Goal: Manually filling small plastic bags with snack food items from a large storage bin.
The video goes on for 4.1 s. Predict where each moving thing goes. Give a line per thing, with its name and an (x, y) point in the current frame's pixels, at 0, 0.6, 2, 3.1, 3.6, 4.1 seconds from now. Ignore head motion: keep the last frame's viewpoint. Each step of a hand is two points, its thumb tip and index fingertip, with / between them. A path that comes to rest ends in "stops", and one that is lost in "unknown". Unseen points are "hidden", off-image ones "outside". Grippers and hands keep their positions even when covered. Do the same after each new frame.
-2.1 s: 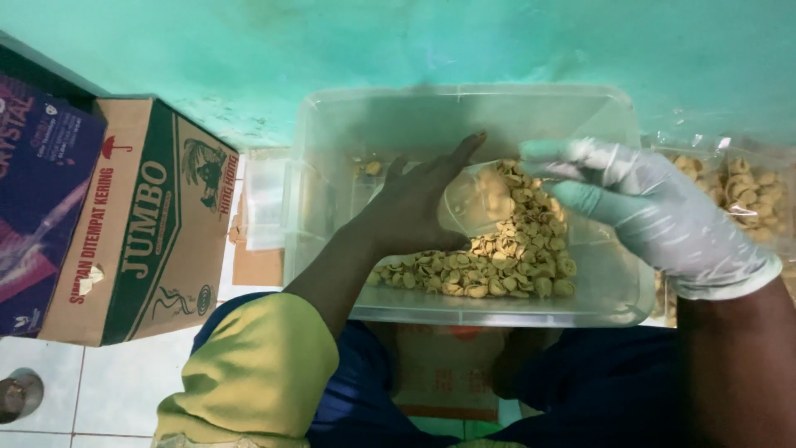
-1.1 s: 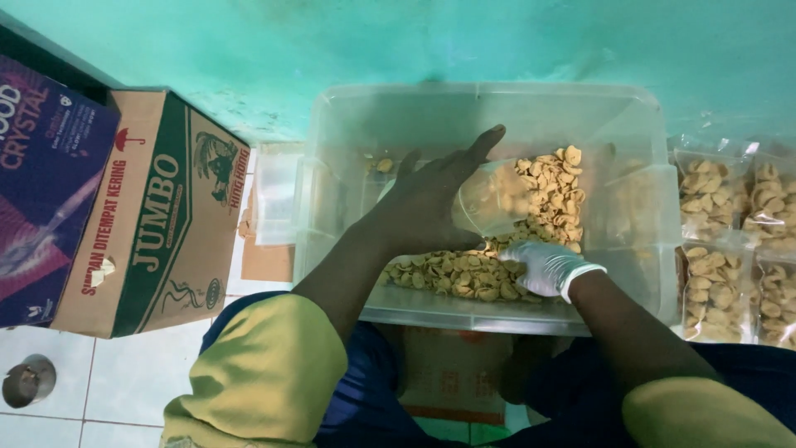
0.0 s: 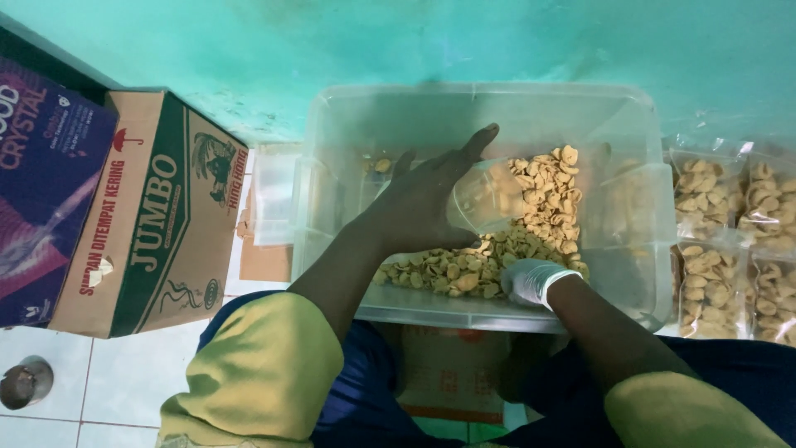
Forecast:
clear plastic zip bag: (488, 198) (483, 194) (475, 179) (496, 184) (498, 191) (499, 193)
handful of yellow shell-shaped snacks: hidden hidden hidden (602, 158) (574, 192) (583, 180)
left hand: (473, 239)/(488, 127) (469, 238)/(480, 127) (472, 229)/(471, 118) (474, 238)/(496, 120) (477, 242)/(500, 129) (482, 246)/(502, 128)
right hand: (508, 293)/(510, 287) (518, 249)/(512, 234) (499, 228)/(506, 213) (593, 184)/(583, 148) (558, 220)/(551, 172) (569, 211)/(559, 155)

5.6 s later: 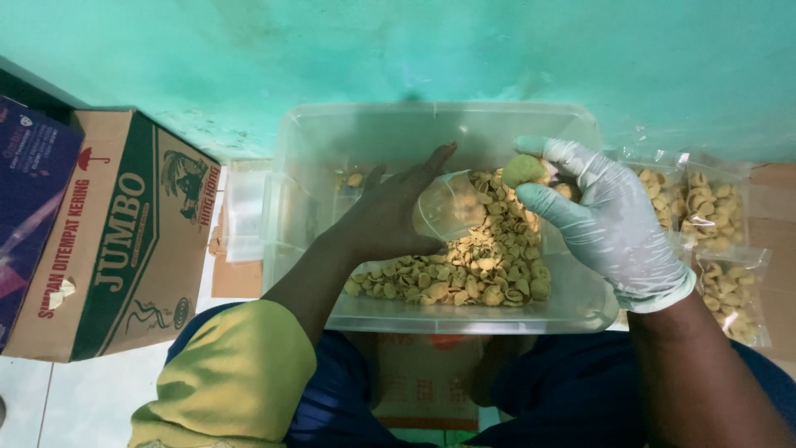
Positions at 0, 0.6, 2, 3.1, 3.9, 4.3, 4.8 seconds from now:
handful of yellow shell-shaped snacks: (530, 173) (524, 176) (527, 180) (507, 183) (479, 187) hidden hidden
right hand: (523, 203)/(518, 150) (523, 203)/(516, 155) (522, 198)/(518, 156) (512, 199)/(507, 166) (505, 195)/(499, 166) (535, 176)/(527, 152) (541, 176)/(529, 159)

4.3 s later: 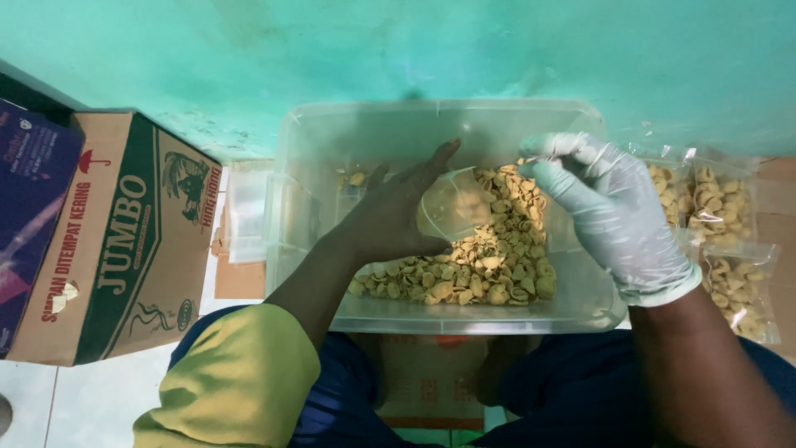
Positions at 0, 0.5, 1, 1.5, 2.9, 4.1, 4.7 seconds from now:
clear plastic zip bag: (455, 203) (456, 201) (452, 199) (415, 152) (502, 126) (498, 151) (493, 116)
left hand: (442, 255)/(452, 145) (442, 255)/(453, 140) (445, 250)/(449, 134) (458, 174)/(363, 80) (462, 216)/(422, 96) (442, 189)/(441, 153) (447, 208)/(437, 142)
right hand: (538, 173)/(530, 148) (544, 173)/(532, 155) (540, 256)/(538, 251) (439, 233)/(427, 189) (480, 196)/(493, 168) (488, 194)/(495, 170) (475, 214)/(480, 163)

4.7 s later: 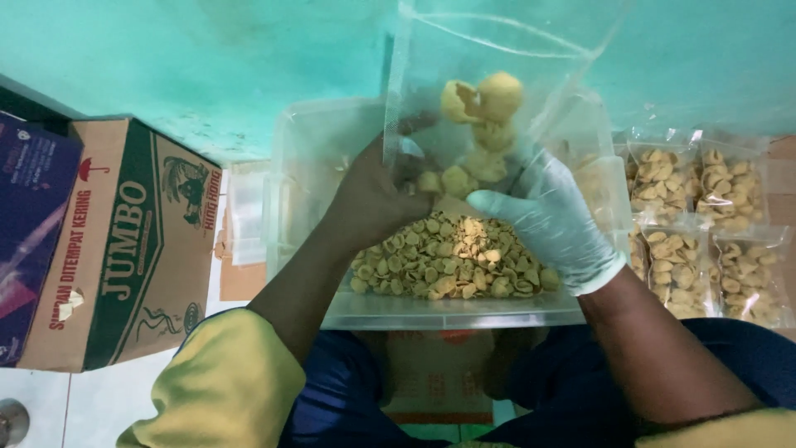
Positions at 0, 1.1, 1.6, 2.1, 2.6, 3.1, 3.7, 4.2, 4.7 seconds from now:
clear plastic zip bag: (485, 106) (499, 133) (487, 150) (484, 140) (484, 138) (457, 162) (461, 143) (467, 125) (475, 144)
left hand: (442, 204)/(430, 136) (447, 214)/(437, 186) (453, 183)/(443, 190) (438, 167)/(441, 172) (459, 195)/(450, 156) (437, 191)/(435, 169) (431, 183)/(432, 165) (450, 210)/(450, 165) (451, 214)/(441, 177)
right hand: (471, 209)/(474, 156) (487, 186)/(502, 131) (461, 203)/(484, 136) (461, 219)/(480, 143) (494, 170)/(502, 152) (488, 175)/(488, 158) (507, 157)/(500, 148) (466, 205)/(506, 127) (466, 192)/(469, 169)

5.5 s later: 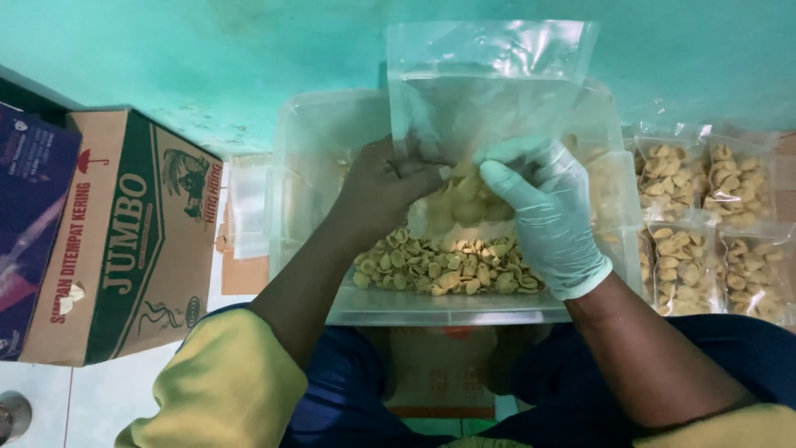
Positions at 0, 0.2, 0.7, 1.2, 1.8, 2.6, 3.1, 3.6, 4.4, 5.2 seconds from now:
clear plastic zip bag: (479, 131) (476, 125) (486, 123) (438, 142) (436, 152) (439, 163) (436, 159) stops
left hand: (442, 172)/(444, 165) (435, 168)/(440, 169) (453, 169)/(434, 141) (479, 194)/(374, 69) (487, 200)/(394, 75) (455, 212)/(436, 114) (455, 208)/(433, 106) stops
right hand: (491, 166)/(500, 156) (504, 163)/(514, 148) (524, 147)/(536, 134) (473, 190)/(459, 165) (463, 230)/(448, 212) (516, 194)/(519, 181) (523, 258)/(493, 234) (526, 267)/(520, 248) (531, 271)/(528, 256) (534, 278)/(538, 272)

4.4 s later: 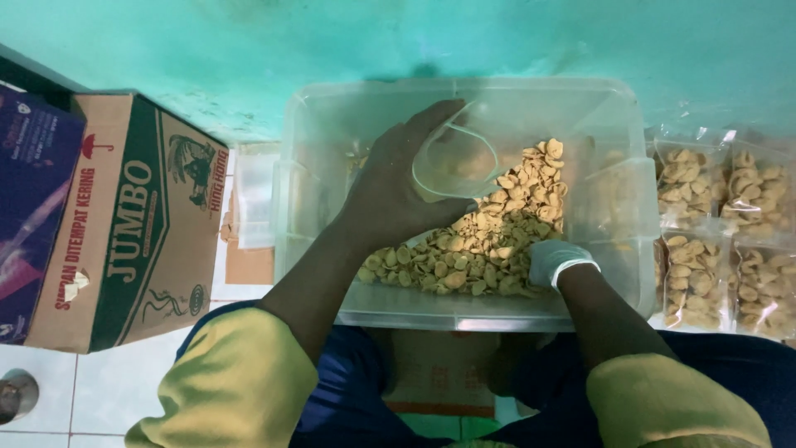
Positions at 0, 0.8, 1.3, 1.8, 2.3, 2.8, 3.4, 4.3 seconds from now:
clear plastic zip bag: (456, 159) (457, 160) (459, 162) (462, 163) (471, 175) stops
handful of yellow shell-shaped snacks: hidden hidden hidden (535, 211) (603, 124) (560, 150) (566, 146) (539, 157)
left hand: (469, 211)/(455, 108) (469, 211)/(457, 110) (471, 213)/(458, 112) (471, 214)/(463, 112) (481, 228)/(475, 125) stops
right hand: (541, 277)/(539, 261) (544, 285)/(549, 278) (542, 277)/(540, 272) (531, 232)/(527, 215) (578, 165)/(579, 99) (536, 189)/(545, 126) (524, 183)/(541, 106) (512, 173)/(519, 129)

